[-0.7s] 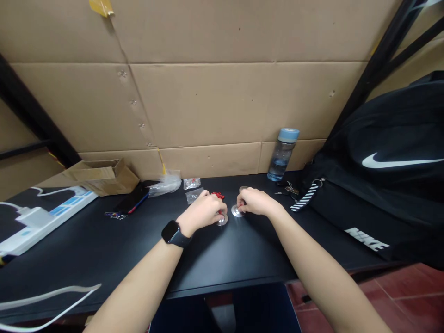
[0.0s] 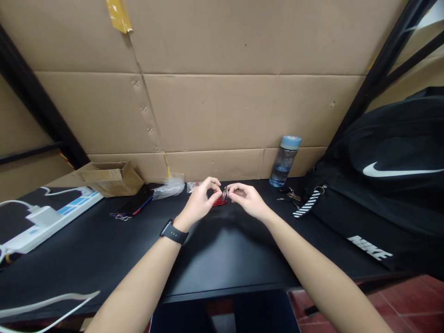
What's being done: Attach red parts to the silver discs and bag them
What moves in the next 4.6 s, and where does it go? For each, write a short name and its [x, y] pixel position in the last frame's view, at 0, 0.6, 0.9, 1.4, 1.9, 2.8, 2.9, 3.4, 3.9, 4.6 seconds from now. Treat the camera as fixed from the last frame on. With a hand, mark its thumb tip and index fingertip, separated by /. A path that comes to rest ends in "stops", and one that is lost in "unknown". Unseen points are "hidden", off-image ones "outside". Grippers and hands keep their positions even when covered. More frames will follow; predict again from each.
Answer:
silver disc with red part: [224, 194] [223, 193] [229, 187] [223, 218] [218, 226] [213, 231] [213, 230] hidden hidden hidden
silver disc with red part: [227, 194] [225, 193] [230, 187] [224, 216] [219, 223] [214, 228] [213, 227] hidden hidden hidden
small clear plastic bag: hidden hidden [203, 197] [200, 222] [204, 226] [205, 224] [205, 224] [207, 226] [211, 229] [211, 231]
left hand: [220, 192]/[220, 187] [220, 190]/[218, 186] [202, 201]/[202, 200] [205, 252]/[212, 238] [217, 255]/[223, 239] [215, 256]/[223, 244] [215, 256]/[223, 244] [213, 256]/[221, 246] [210, 256]/[220, 252] [201, 237]/[201, 239]
right hand: [229, 195]/[231, 196] [228, 193]/[224, 183] [229, 193]/[227, 180] [227, 229]/[219, 212] [222, 236]/[214, 221] [220, 237]/[206, 218] [217, 235]/[208, 217] [212, 229]/[207, 213] [211, 226]/[208, 209] [219, 230]/[220, 230]

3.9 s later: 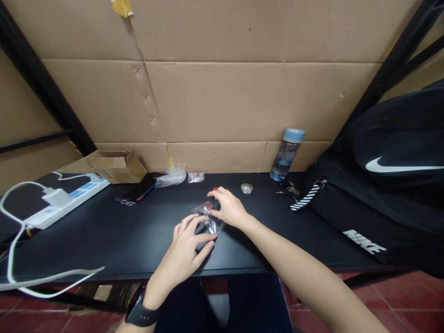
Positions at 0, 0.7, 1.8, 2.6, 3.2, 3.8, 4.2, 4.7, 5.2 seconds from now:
small clear plastic bag: [208, 216] [208, 218] [204, 218] [200, 210] [208, 176] [198, 176] stops
left hand: [207, 241]/[216, 238] [199, 223]/[199, 225] [201, 228]/[200, 216] [192, 217]/[184, 204] [206, 176]/[204, 169] [209, 183]/[211, 176] [209, 181]/[211, 175] [224, 191]/[227, 191] [228, 194]/[229, 195]
right hand: [210, 214]/[207, 198] [216, 218]/[218, 218] [210, 224]/[206, 216] [209, 215]/[207, 199] [241, 180]/[241, 171] [243, 185]/[242, 175] [244, 191]/[244, 181] stops

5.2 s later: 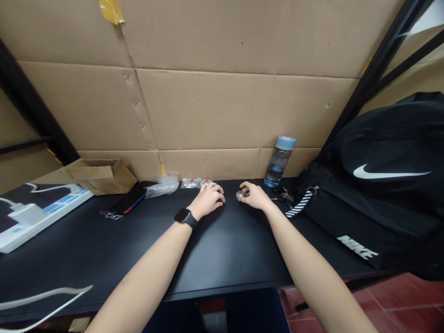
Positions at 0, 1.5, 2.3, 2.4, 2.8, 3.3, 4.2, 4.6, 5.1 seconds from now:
silver disc: [241, 194] [229, 183] [227, 185] [227, 185] [228, 187] [233, 194] [230, 215] stops
small red part: hidden [222, 181] [224, 184] [224, 184] [226, 186] [231, 192] [230, 213] stops
small red part: hidden hidden hidden hidden hidden hidden hidden [208, 209] [208, 199]
left hand: [223, 203]/[224, 203] [223, 182]/[224, 181] [227, 184]/[227, 185] [227, 184]/[227, 185] [227, 185]/[227, 186] [230, 196]/[230, 191] [207, 206]/[208, 205] [203, 212]/[202, 210] [202, 207]/[203, 210]
right hand: [241, 200]/[240, 189] [232, 189]/[234, 176] [229, 191]/[231, 179] [228, 191]/[231, 181] [230, 185]/[230, 188] [233, 188]/[232, 191] [241, 199]/[238, 192] stops

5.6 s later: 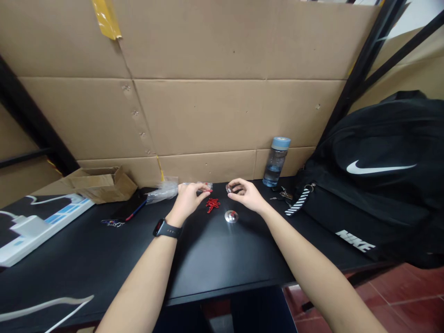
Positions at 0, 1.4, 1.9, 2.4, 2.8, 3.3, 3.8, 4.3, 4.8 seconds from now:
silver disc: [231, 216] [231, 216] [231, 216] [229, 215] [224, 192] [222, 193] stops
silver disc: [229, 189] [221, 190] [220, 204] [214, 201] [218, 193] [220, 193] stops
small red part: [210, 191] [219, 189] [216, 202] [211, 198] [213, 197] [214, 196] [216, 194] [218, 196] [218, 198]
left hand: [210, 192]/[210, 192] [216, 187]/[217, 187] [221, 203]/[221, 204] [211, 197]/[212, 199] [215, 192]/[215, 193] [218, 192]/[217, 193] [217, 194]/[217, 195] [191, 198]/[183, 202] [167, 199]/[159, 201]
right hand: [229, 196]/[230, 187] [223, 193]/[223, 195] [223, 198]/[223, 201] [232, 210]/[232, 212] [226, 191]/[227, 193] [224, 192]/[226, 194] [223, 195]/[222, 187] [222, 200]/[222, 188] [222, 202]/[220, 190]

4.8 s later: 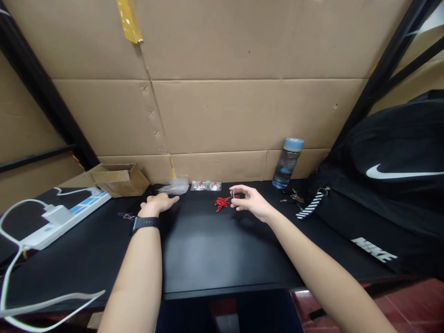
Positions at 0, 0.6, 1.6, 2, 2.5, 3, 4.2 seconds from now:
silver disc: [233, 195] [241, 185] [264, 211] [254, 213] [251, 211] [250, 212] hidden
silver disc: [232, 195] [239, 185] [263, 213] [254, 215] [250, 214] [249, 215] hidden
small red part: [228, 198] [234, 188] hidden hidden hidden hidden hidden
small clear plastic bag: [165, 191] [203, 187] [246, 212] [243, 210] [243, 208] [242, 207] [244, 215]
left hand: [178, 197]/[170, 198] [204, 188]/[205, 179] [256, 240]/[258, 226] [257, 239]/[259, 224] [256, 239]/[257, 222] [257, 239]/[256, 220] [229, 217]/[236, 211]
right hand: [232, 202]/[230, 190] [240, 190]/[240, 179] [266, 220]/[259, 207] [261, 221]/[254, 210] [257, 217]/[250, 210] [257, 214]/[251, 213] [259, 207]/[255, 200]

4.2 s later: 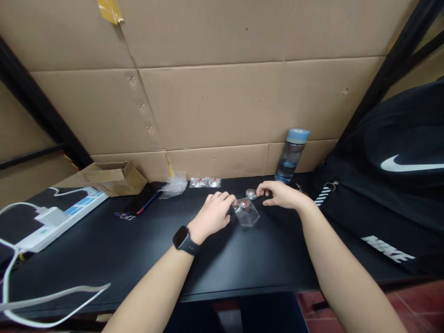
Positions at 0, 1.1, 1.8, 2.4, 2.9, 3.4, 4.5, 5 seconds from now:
small clear plastic bag: [246, 212] [248, 205] [247, 208] [237, 194] [231, 192] [232, 181] [228, 180] [228, 180]
small red part: hidden hidden hidden hidden hidden hidden [218, 192] [232, 192]
left hand: [229, 214]/[237, 208] [234, 211]/[241, 208] [239, 218]/[240, 210] [232, 197]/[231, 194] [227, 196]/[226, 188] [213, 199]/[211, 199] [215, 195]/[219, 194] [229, 192]/[231, 195]
right hand: [261, 203]/[257, 196] [254, 206]/[256, 211] [252, 212]/[242, 207] [244, 197]/[239, 185] [239, 195]/[237, 181] [238, 181]/[240, 173] [250, 199]/[246, 189] [250, 195]/[248, 184]

